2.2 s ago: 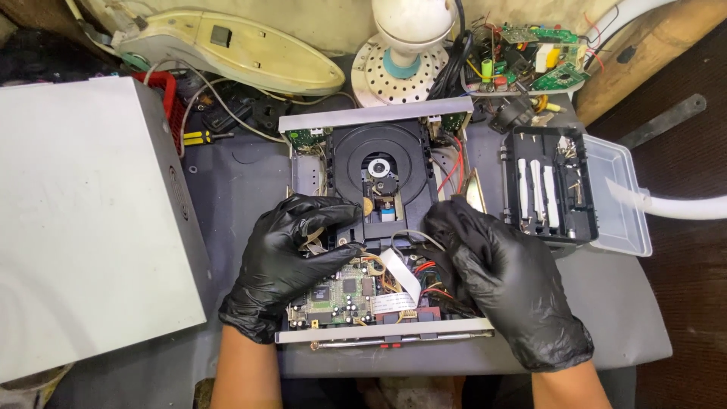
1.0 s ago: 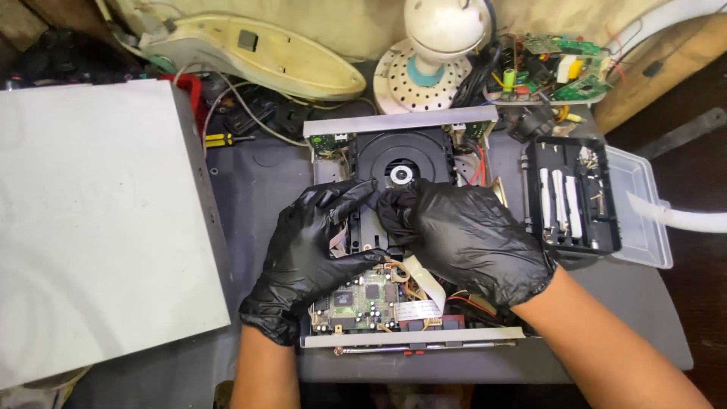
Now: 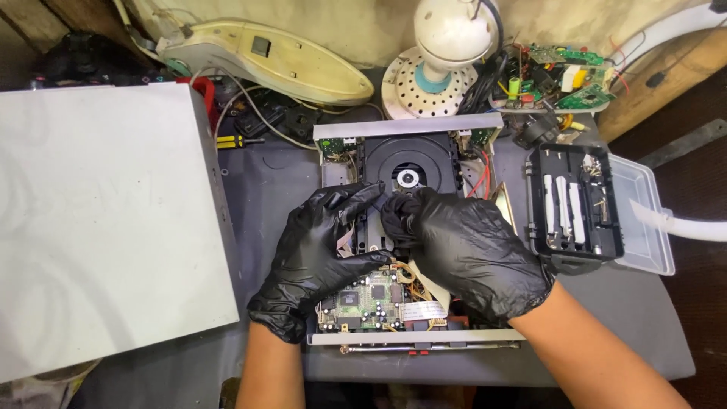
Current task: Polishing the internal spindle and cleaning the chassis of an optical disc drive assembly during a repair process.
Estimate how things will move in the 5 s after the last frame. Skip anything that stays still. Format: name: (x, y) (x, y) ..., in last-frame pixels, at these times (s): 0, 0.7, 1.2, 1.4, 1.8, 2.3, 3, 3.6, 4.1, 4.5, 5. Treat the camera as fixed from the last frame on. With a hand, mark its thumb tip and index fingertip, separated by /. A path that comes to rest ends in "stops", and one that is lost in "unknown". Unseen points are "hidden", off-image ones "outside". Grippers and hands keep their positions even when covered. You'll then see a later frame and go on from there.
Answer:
black cleaning cloth: (400, 217) (399, 217) (429, 201) (414, 201) (404, 201) (406, 206) (404, 210) (429, 176) (411, 191) (409, 198) (406, 208)
left hand: (385, 253)/(381, 190) (386, 258)/(376, 192) (387, 259)/(374, 192) (385, 257)/(376, 193) (379, 256)/(361, 202) (388, 252)/(378, 192) stops
right hand: (415, 235)/(409, 232) (410, 236)/(395, 222) (439, 223)/(415, 212) (413, 228)/(421, 214) (418, 222)/(399, 193) (393, 217)/(400, 205) (396, 220)/(392, 205) (437, 208)/(431, 183) (425, 217)/(409, 185) (419, 219)/(402, 185) (408, 223)/(398, 190)

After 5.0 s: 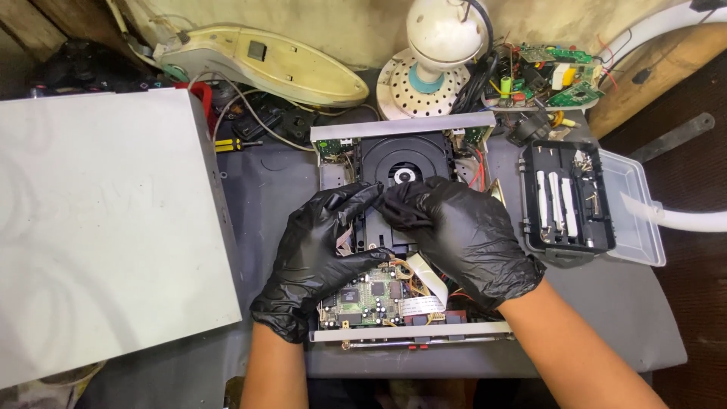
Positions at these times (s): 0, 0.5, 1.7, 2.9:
black cleaning cloth: (404, 206) (407, 199) (404, 201) (385, 199)
left hand: (387, 250)/(376, 190) (385, 261)/(374, 194) (391, 246)/(377, 184) (390, 251)/(359, 174)
right hand: (406, 220)/(395, 188) (406, 236)/(415, 208) (394, 227)/(401, 190) (394, 209)/(383, 194)

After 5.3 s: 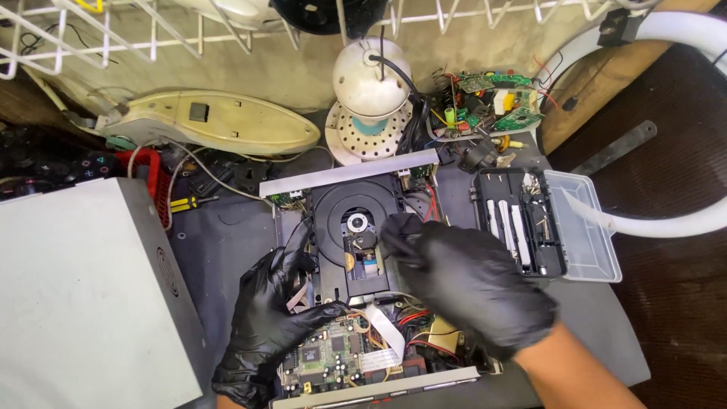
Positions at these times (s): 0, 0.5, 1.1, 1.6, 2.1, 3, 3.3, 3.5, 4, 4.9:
black cleaning cloth: (402, 239) (421, 197) (425, 199) (427, 188) (422, 190) (423, 192) (426, 187) (423, 195) (426, 196) (415, 221)
left hand: (342, 302)/(306, 229) (339, 302)/(310, 234) (332, 258)/(323, 211) (348, 222)/(333, 194) (355, 228)/(354, 210) (353, 234)/(356, 213) (350, 236)/(354, 214) (355, 236)/(356, 213) (351, 231)/(349, 208) (346, 227)/(353, 210)
right hand: (399, 248)/(384, 237) (446, 222)/(438, 212) (424, 239)/(437, 199) (419, 237)/(433, 194) (414, 242)/(430, 194) (415, 228)/(419, 178) (417, 219)/(432, 171) (426, 228)/(440, 208) (413, 215)/(421, 172) (423, 232)/(430, 231)

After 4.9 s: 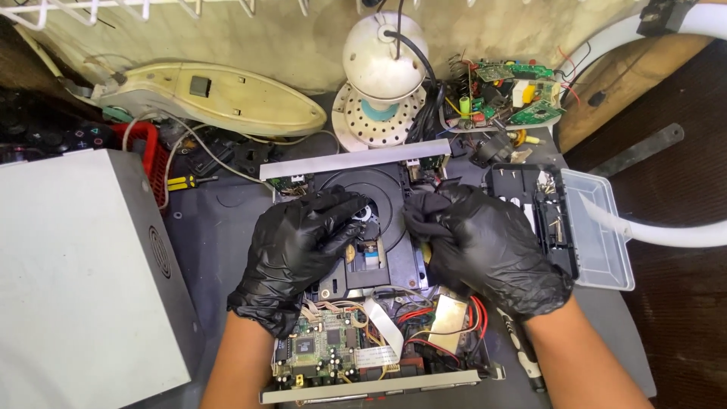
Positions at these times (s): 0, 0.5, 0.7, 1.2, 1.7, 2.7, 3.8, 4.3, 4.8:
black cleaning cloth: (425, 216) (424, 229) (426, 221) (426, 226) (419, 225) (408, 232) (403, 255) (405, 230) (396, 220)
left hand: (351, 219)/(360, 201) (351, 217)/(363, 200) (350, 218)/(360, 203) (349, 224)/(362, 209) (354, 225)/(363, 202) (353, 223)/(353, 197) (358, 232)/(357, 189) (361, 228)/(354, 190) (332, 223)/(356, 200)
right hand: (432, 229)/(439, 227) (429, 247)/(409, 227) (422, 243)/(421, 222) (420, 243)/(415, 231) (425, 239)/(415, 248) (400, 251)/(395, 259) (395, 287)/(393, 285) (399, 259)/(400, 264) (397, 244)/(382, 204)

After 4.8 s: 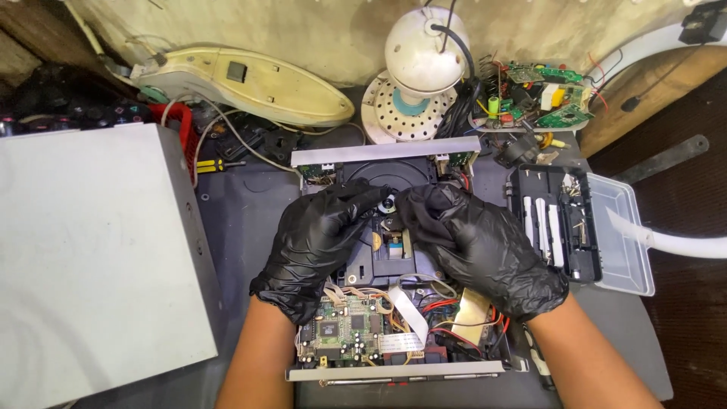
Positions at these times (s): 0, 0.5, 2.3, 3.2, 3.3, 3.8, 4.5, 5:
black cleaning cloth: (423, 215) (405, 229) (389, 300) (305, 240) (298, 237) (306, 224) (311, 219) (313, 225)
left hand: (357, 214)/(383, 193) (356, 216)/(381, 195) (251, 259)/(292, 218) (239, 235)/(278, 229) (252, 242)/(273, 225) (273, 240)/(273, 208) (273, 240)/(276, 204) (281, 245)/(278, 213)
right hand: (422, 238)/(410, 198) (420, 246)/(404, 219) (397, 366)/(400, 313) (308, 266)/(328, 276) (286, 249)/(315, 254) (304, 250)/(316, 252) (308, 251)/(324, 261) (316, 254)/(323, 257)

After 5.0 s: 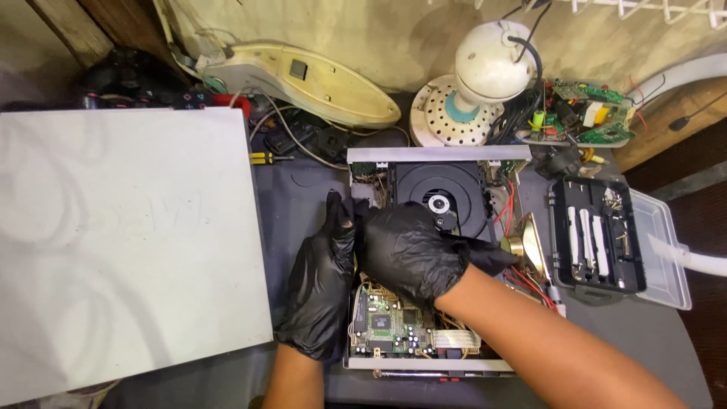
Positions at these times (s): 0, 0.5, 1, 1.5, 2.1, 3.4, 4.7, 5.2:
black cleaning cloth: (363, 215) (363, 224) (358, 225) (352, 208) (362, 197) (345, 196) (342, 213) (353, 218)
left hand: (344, 228)/(339, 198) (348, 229)/(338, 193) (338, 221)/(347, 229) (313, 232)/(302, 219) (283, 250)/(275, 252) (335, 221)/(342, 198) (327, 225)/(343, 224) (340, 219)/(353, 226)
right hand: (365, 242)/(371, 245) (369, 244)/(367, 247) (365, 247)/(358, 239) (371, 230)/(367, 225) (345, 220)/(364, 216) (360, 205)/(344, 184) (349, 229)/(340, 216) (350, 243)/(347, 234)

